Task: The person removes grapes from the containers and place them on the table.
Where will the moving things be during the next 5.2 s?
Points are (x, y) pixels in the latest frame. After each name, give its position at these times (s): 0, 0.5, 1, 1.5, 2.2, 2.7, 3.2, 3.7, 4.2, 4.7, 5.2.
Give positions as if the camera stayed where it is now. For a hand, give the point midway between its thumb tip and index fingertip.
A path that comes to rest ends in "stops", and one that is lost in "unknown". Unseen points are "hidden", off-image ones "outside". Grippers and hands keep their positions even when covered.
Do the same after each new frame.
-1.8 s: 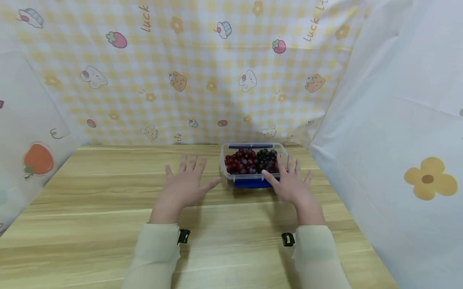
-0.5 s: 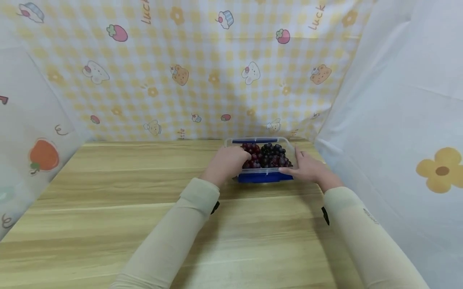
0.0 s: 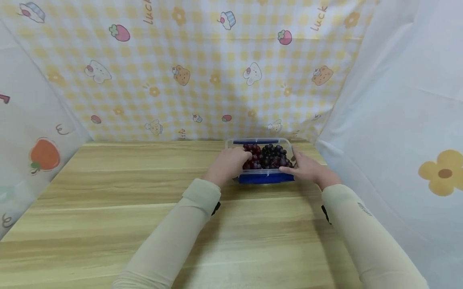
red grape bunch: (250, 162) (247, 163) (247, 158) (229, 144) (183, 150) (151, 163) (128, 176) (112, 179) stops
left hand: (244, 165) (245, 159) (246, 142) (228, 124) (177, 128) (144, 142) (120, 158) (102, 163) (99, 162) (99, 162) (111, 159)

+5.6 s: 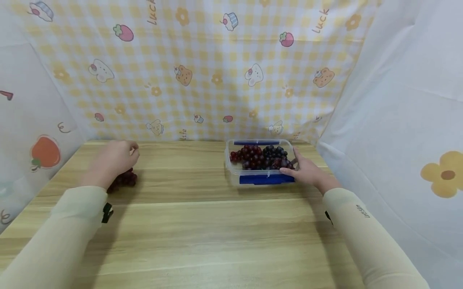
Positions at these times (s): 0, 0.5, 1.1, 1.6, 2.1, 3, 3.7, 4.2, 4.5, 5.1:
dark red grape bunch with thin stem: (273, 165) (273, 165) (273, 165) (273, 165) (273, 165) (283, 165) (272, 160) (265, 149) (257, 146) (231, 128)
left hand: (133, 149) (184, 145) (241, 160) (268, 167) (274, 165) (278, 163) (273, 134) (269, 119) (264, 114) (235, 96)

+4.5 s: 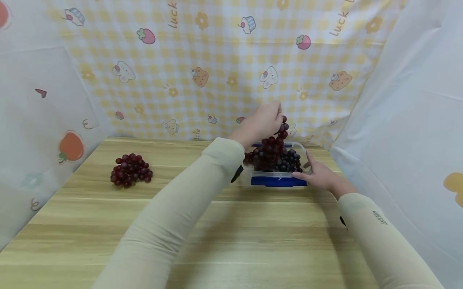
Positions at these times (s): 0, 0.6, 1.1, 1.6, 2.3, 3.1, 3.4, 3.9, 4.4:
dark red grape bunch with thin stem: (273, 145) (249, 127) (229, 131) (214, 137) (199, 160) (202, 167) (199, 172) (201, 177) (208, 176)
left hand: (279, 115) (250, 97) (227, 98) (207, 107) (192, 137) (185, 162) (181, 168) (187, 162) (214, 167)

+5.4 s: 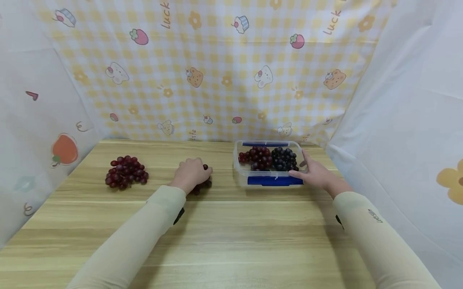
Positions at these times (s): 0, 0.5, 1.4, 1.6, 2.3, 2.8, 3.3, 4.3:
dark red grape bunch with thin stem: (201, 181) (201, 181) (189, 178) stops
large red grape bunch: (257, 158) (257, 158) (257, 158) (257, 158) (264, 158) (264, 159) (261, 159) (261, 141)
left hand: (201, 170) (200, 166) (244, 157) (255, 162) (256, 167) (255, 163) (257, 145) (257, 127)

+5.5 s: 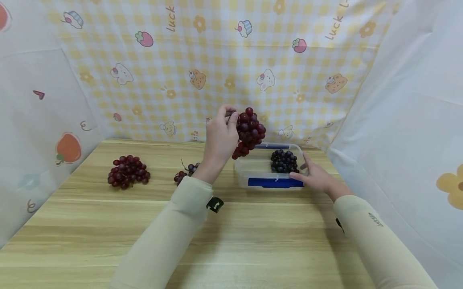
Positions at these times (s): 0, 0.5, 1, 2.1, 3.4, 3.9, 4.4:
large red grape bunch: (249, 132) (233, 143) (212, 156) (136, 173) hidden hidden (123, 214)
left hand: (235, 111) (217, 123) (189, 137) (100, 161) unknown

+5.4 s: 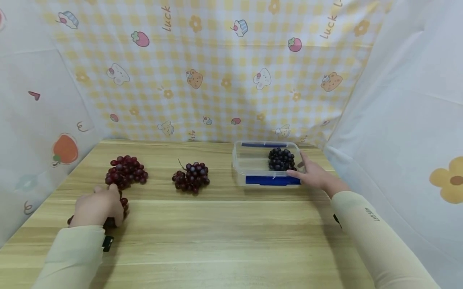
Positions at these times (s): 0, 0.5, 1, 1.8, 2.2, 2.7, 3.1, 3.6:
left hand: (110, 206) (129, 191) (145, 182) (201, 196) (208, 185) (227, 173) (251, 154) (283, 152)

